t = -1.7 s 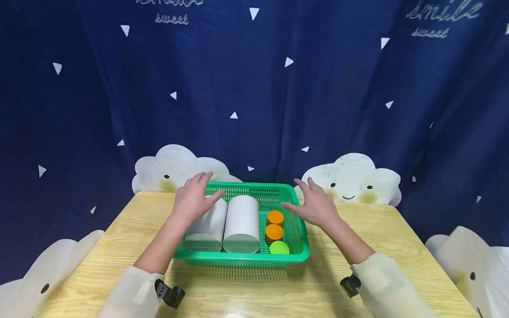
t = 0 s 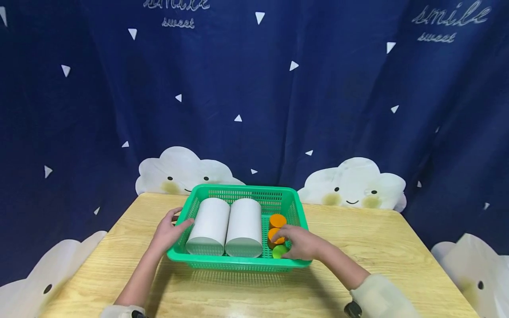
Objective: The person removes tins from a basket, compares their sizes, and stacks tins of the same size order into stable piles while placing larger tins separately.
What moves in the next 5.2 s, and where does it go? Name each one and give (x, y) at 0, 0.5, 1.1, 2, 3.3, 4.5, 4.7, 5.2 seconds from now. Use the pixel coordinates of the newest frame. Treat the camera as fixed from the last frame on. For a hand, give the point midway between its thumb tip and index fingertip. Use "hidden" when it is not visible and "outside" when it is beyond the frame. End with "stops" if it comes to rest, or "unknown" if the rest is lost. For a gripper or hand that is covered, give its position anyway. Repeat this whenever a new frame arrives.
small green tin: (280, 253) (279, 252) (275, 251) (275, 247) (283, 233) (305, 218) (309, 217) (318, 214)
right hand: (280, 250) (280, 251) (275, 252) (274, 251) (280, 232) (301, 217) (305, 215) (316, 211)

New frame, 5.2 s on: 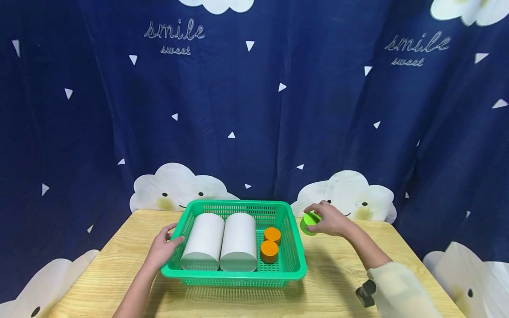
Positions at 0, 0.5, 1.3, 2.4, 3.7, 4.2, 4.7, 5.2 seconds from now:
small green tin: (310, 223) (317, 225) (318, 231) (313, 233) (309, 236) (308, 237) stops
right hand: (308, 221) (316, 224) (316, 230) (312, 232) (309, 235) (308, 236) (308, 234) (311, 226)

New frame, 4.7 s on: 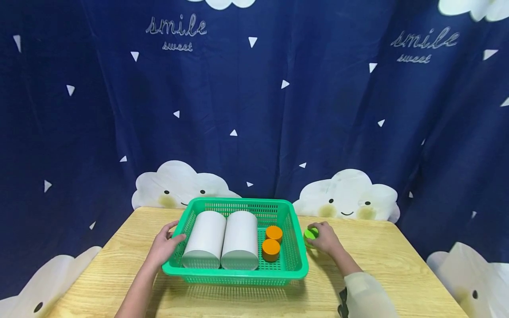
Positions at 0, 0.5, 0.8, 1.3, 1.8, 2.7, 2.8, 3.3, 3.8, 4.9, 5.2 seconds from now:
right hand: (310, 234) (313, 225) (314, 221) (313, 218) (309, 215) (290, 221) (288, 222) (279, 227) (271, 234) (265, 244) (264, 246)

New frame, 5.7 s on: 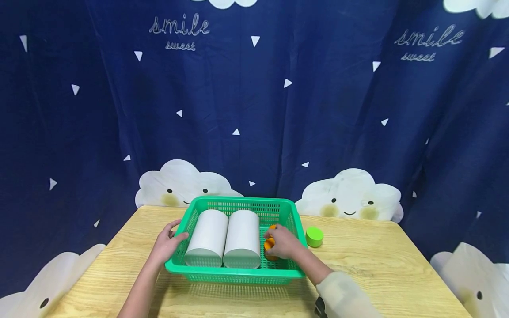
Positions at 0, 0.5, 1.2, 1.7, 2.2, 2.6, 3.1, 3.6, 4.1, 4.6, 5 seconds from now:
small orange tin: (270, 248) (270, 248) (269, 249) (269, 248) (270, 244) (271, 240) (274, 236) (278, 229) (283, 225) (290, 222) (296, 220)
right hand: (268, 247) (269, 250) (268, 250) (268, 250) (269, 244) (271, 239) (273, 237) (276, 231) (281, 225) (288, 221) (295, 218)

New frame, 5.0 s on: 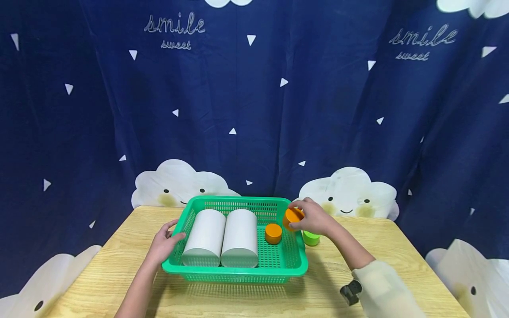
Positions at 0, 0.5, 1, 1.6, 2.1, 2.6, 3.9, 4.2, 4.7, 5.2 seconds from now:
small orange tin: (293, 219) (300, 219) (308, 219) (314, 223) (316, 225) (315, 226) stops
right hand: (292, 217) (299, 217) (308, 218) (313, 220) stops

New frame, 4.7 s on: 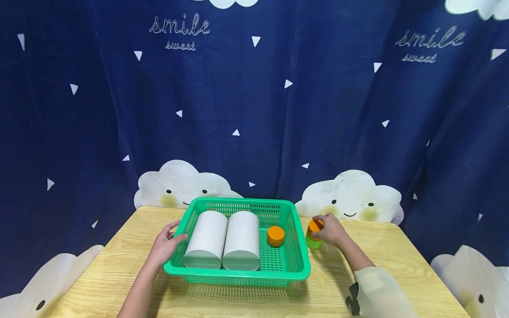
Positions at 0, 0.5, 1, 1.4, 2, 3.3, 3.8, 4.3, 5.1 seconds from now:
right hand: (314, 227) (315, 227) (315, 227) (315, 228) (316, 226) (299, 213) (286, 217) (277, 224) (270, 227)

